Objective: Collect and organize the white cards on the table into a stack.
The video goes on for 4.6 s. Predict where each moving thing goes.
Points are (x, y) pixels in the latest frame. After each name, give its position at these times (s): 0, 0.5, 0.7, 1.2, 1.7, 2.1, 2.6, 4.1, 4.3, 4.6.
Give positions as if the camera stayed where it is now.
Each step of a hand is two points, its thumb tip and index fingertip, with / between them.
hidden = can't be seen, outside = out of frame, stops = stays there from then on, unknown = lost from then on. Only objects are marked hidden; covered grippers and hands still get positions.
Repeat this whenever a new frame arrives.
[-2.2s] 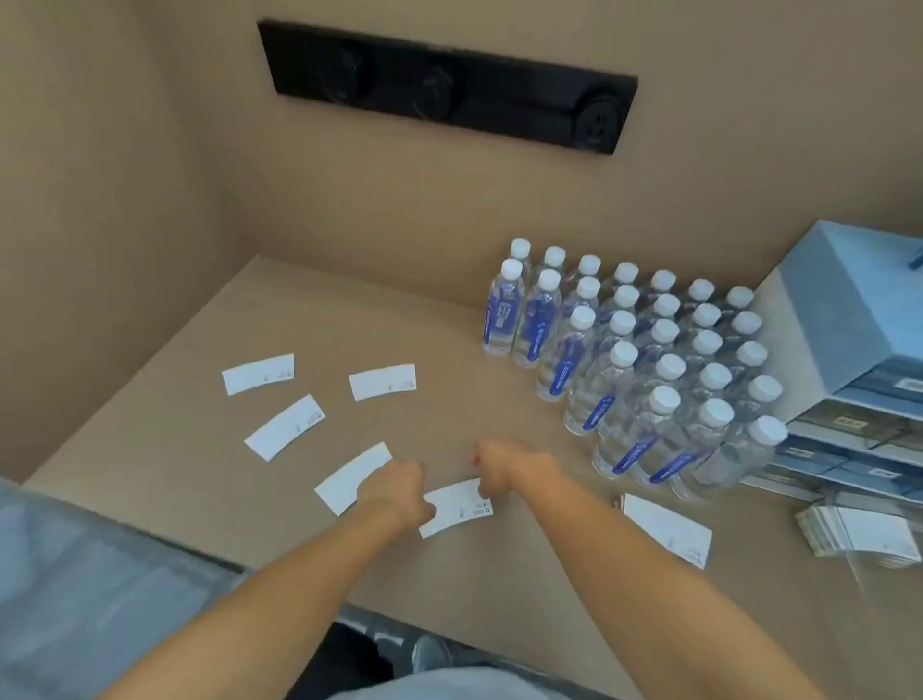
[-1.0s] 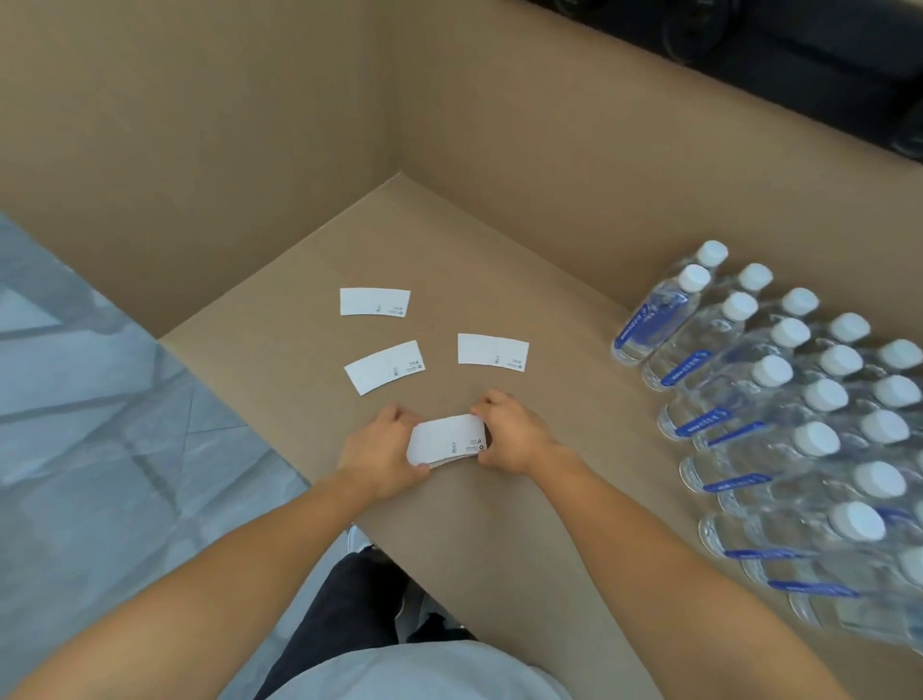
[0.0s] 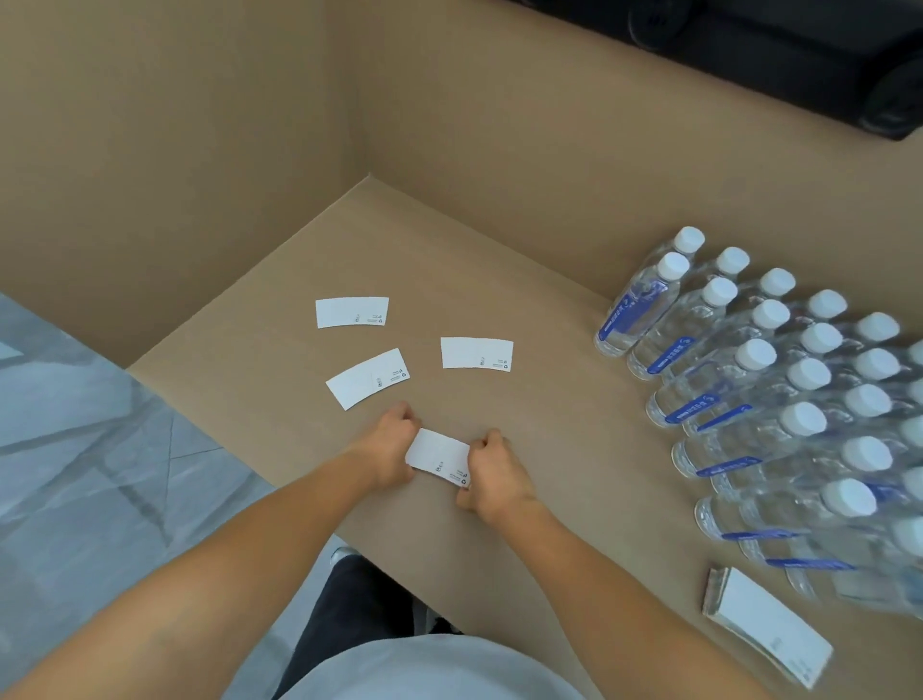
white card: (476, 354) (476, 354) (476, 354) (476, 354) (474, 355) (470, 369) (450, 439) hidden hidden hidden
left hand: (407, 460)/(411, 441) (412, 450)/(425, 437) (406, 447)/(421, 434) (430, 410)/(427, 389) (450, 370)/(449, 343) (444, 374)/(453, 348) (414, 442)/(435, 409) (365, 399)/(369, 370) (345, 397)/(340, 374) (347, 410)/(333, 386)
right hand: (468, 489)/(478, 460) (477, 485)/(487, 461) (473, 484)/(476, 467) (473, 436)/(490, 437) (507, 358)/(504, 341) (493, 389)/(502, 365) (466, 476)/(490, 438) (419, 409)/(427, 386) (398, 387)/(394, 363) (397, 383)/(380, 359)

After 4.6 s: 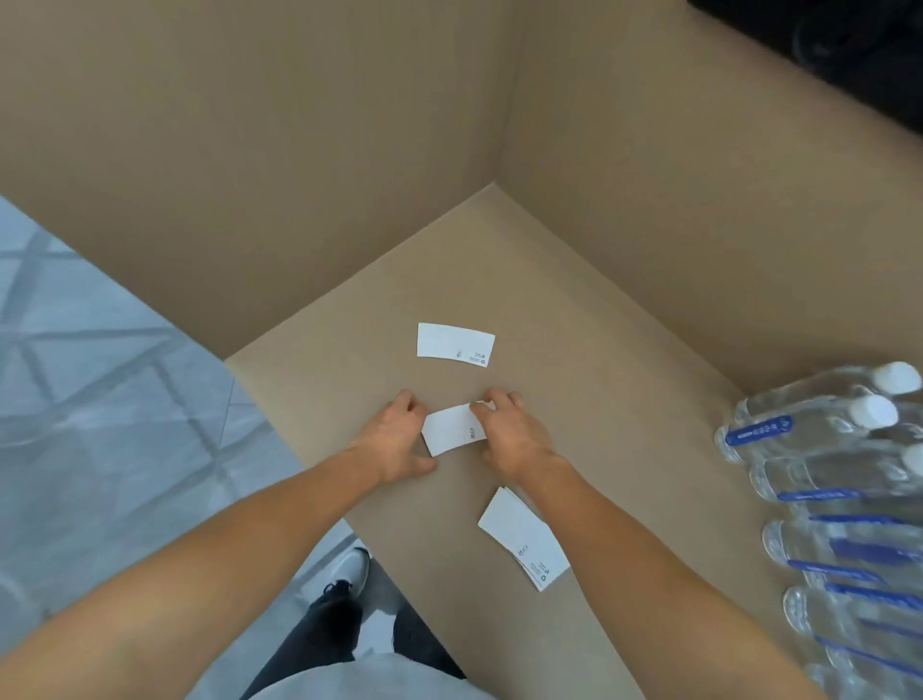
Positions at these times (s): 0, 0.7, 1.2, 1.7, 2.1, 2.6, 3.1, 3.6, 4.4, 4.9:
white card stack: (524, 538) (524, 538) (524, 538) (524, 538) (524, 538) (524, 538) (518, 518) (518, 518) (511, 531) (511, 531)
white card: (454, 427) (478, 449) (603, 568) (547, 538) (541, 535) (534, 543) hidden hidden hidden hidden
left hand: (436, 457)/(424, 422) (447, 458)/(450, 428) (554, 545)/(571, 517) (503, 519)/(520, 491) (496, 512)/(511, 485) (494, 519)/(511, 486) (491, 520)/(507, 490) (491, 519)/(509, 487) (477, 456)/(478, 429) (430, 371)/(432, 349)
right hand: (492, 439)/(478, 405) (506, 475)/(516, 435) (601, 597)/(634, 556) (556, 570)/(583, 530) (550, 566)/(576, 525) (549, 571)/(568, 533) (546, 567)/(563, 534) (539, 566)/(564, 529) (534, 487)/(547, 466) (482, 394)/(495, 374)

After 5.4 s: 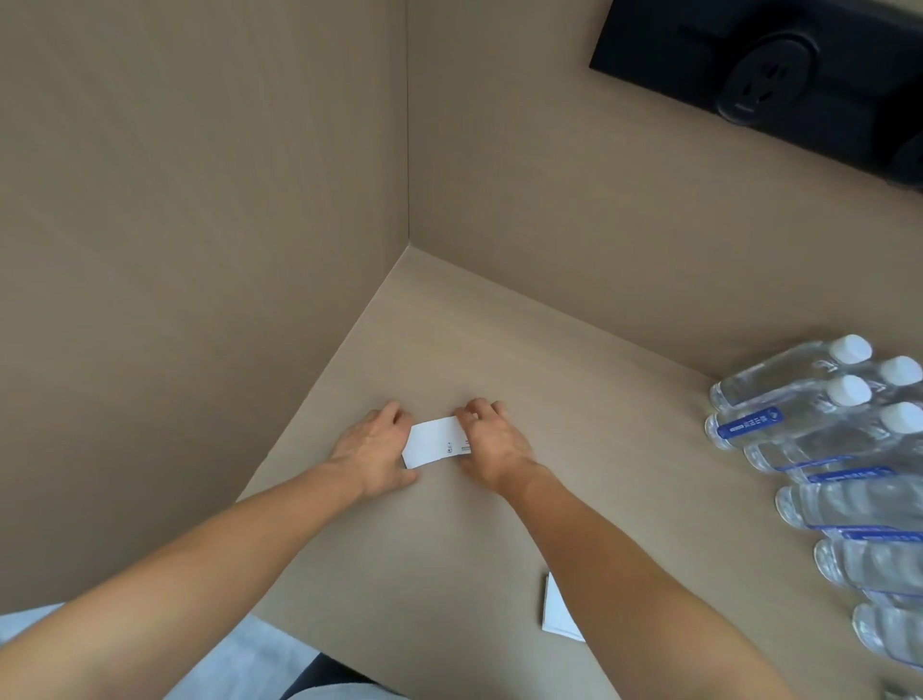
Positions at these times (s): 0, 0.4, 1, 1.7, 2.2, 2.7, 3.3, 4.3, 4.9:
white card stack: (558, 612) (558, 612) (558, 612) (558, 612) (575, 588) (566, 583) (563, 585) (566, 599) (569, 599)
white card: (436, 440) (445, 459) (581, 572) (610, 619) hidden hidden hidden hidden hidden
left hand: (419, 469)/(408, 428) (426, 476)/(416, 442) (566, 602)/(552, 548) (590, 646)/(581, 582) (583, 642)/(576, 581) (570, 626)/(564, 584) (553, 626)/(553, 590) (559, 586)/(549, 600) (557, 649)/(564, 590)
right hand: (469, 449)/(461, 415) (475, 473)/(474, 445) (610, 600)/(613, 553) (639, 658)/(647, 606) (632, 657)/(638, 604) (622, 647)/(620, 607) (627, 651)/(627, 607) (646, 652)/(646, 665) (620, 675)/(625, 610)

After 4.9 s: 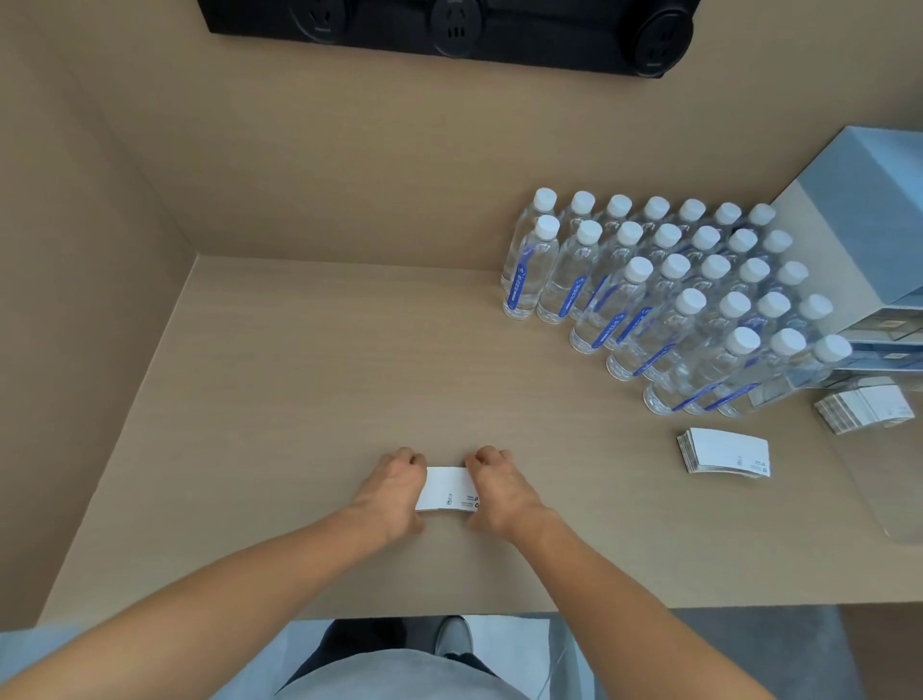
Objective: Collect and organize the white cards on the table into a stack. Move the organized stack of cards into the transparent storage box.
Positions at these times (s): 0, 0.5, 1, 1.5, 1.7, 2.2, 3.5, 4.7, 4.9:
white card stack: (447, 489) (448, 493) (547, 521) (744, 634) (763, 623) (731, 476) (734, 447) (726, 453) (734, 453)
left hand: (420, 518)/(417, 473) (412, 502)/(414, 480) (514, 529)/(519, 501) (715, 637)/(724, 599) (734, 621)/(742, 585) (714, 481)/(713, 449) (729, 461)/(716, 426) (725, 479)/(696, 432) (721, 465)/(677, 437)
right hand: (476, 512)/(470, 465) (481, 504)/(480, 479) (582, 560)/(586, 526) outside/(793, 656) (803, 689)/(817, 652) (772, 516)/(777, 480) (775, 472)/(759, 435) (767, 480)/(752, 433) (777, 478)/(772, 413)

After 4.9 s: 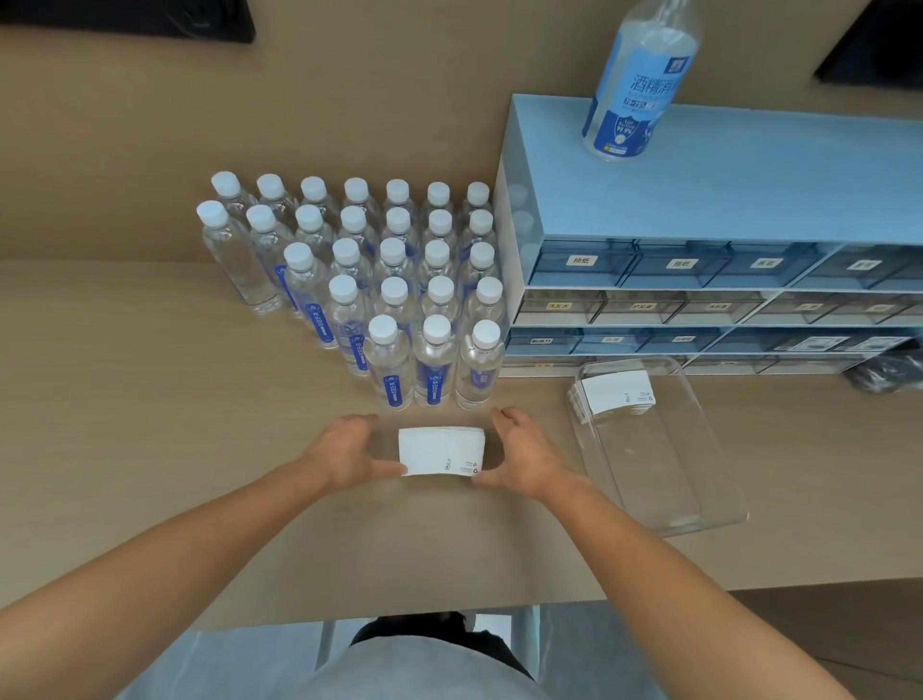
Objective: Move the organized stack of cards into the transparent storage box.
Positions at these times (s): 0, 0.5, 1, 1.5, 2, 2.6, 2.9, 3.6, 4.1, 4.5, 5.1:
white card stack: (441, 450) (442, 450) (445, 454) (445, 448) (444, 450) (440, 448) (436, 449) (439, 448) (436, 453) (440, 452) (531, 450)
left hand: (406, 464)/(383, 435) (429, 457)/(392, 417) (444, 478)/(433, 430) (427, 457)/(426, 435) (429, 461)/(431, 432) (380, 384)/(389, 447) (398, 402)/(411, 436) (431, 468)/(421, 423) (403, 468)/(409, 438) (398, 464)/(408, 434) (491, 464)/(502, 430)
right hand: (470, 476)/(494, 405) (465, 481)/(490, 409) (451, 483)/(451, 427) (467, 447)/(457, 425) (465, 456)/(452, 426) (484, 396)/(487, 415) (460, 408)/(453, 429) (454, 479)/(445, 424) (463, 471)/(453, 430) (461, 465)/(456, 432) (562, 475)/(558, 440)

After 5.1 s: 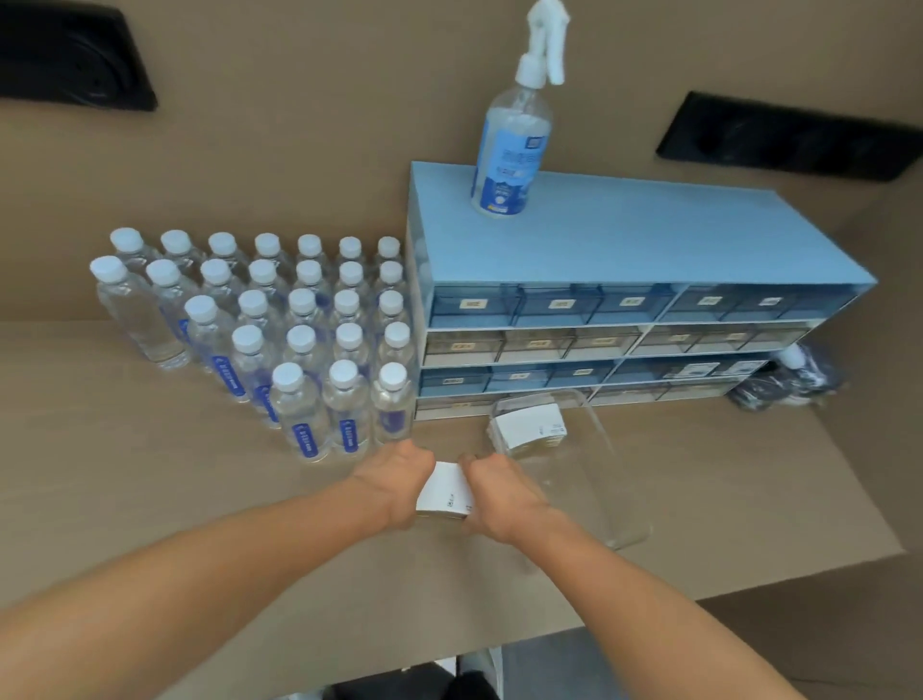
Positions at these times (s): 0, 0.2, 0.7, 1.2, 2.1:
white card stack: (444, 489) (487, 469) (560, 470) (544, 477) (538, 482)
left hand: (402, 507)/(413, 472) (452, 488)/(458, 454) (540, 495)/(531, 461) (529, 499)/(523, 474) (516, 494)/(516, 472)
right hand: (472, 511)/(468, 476) (519, 495)/(512, 457) (601, 488)/(588, 456) (581, 486)/(565, 457) (576, 481)/(551, 458)

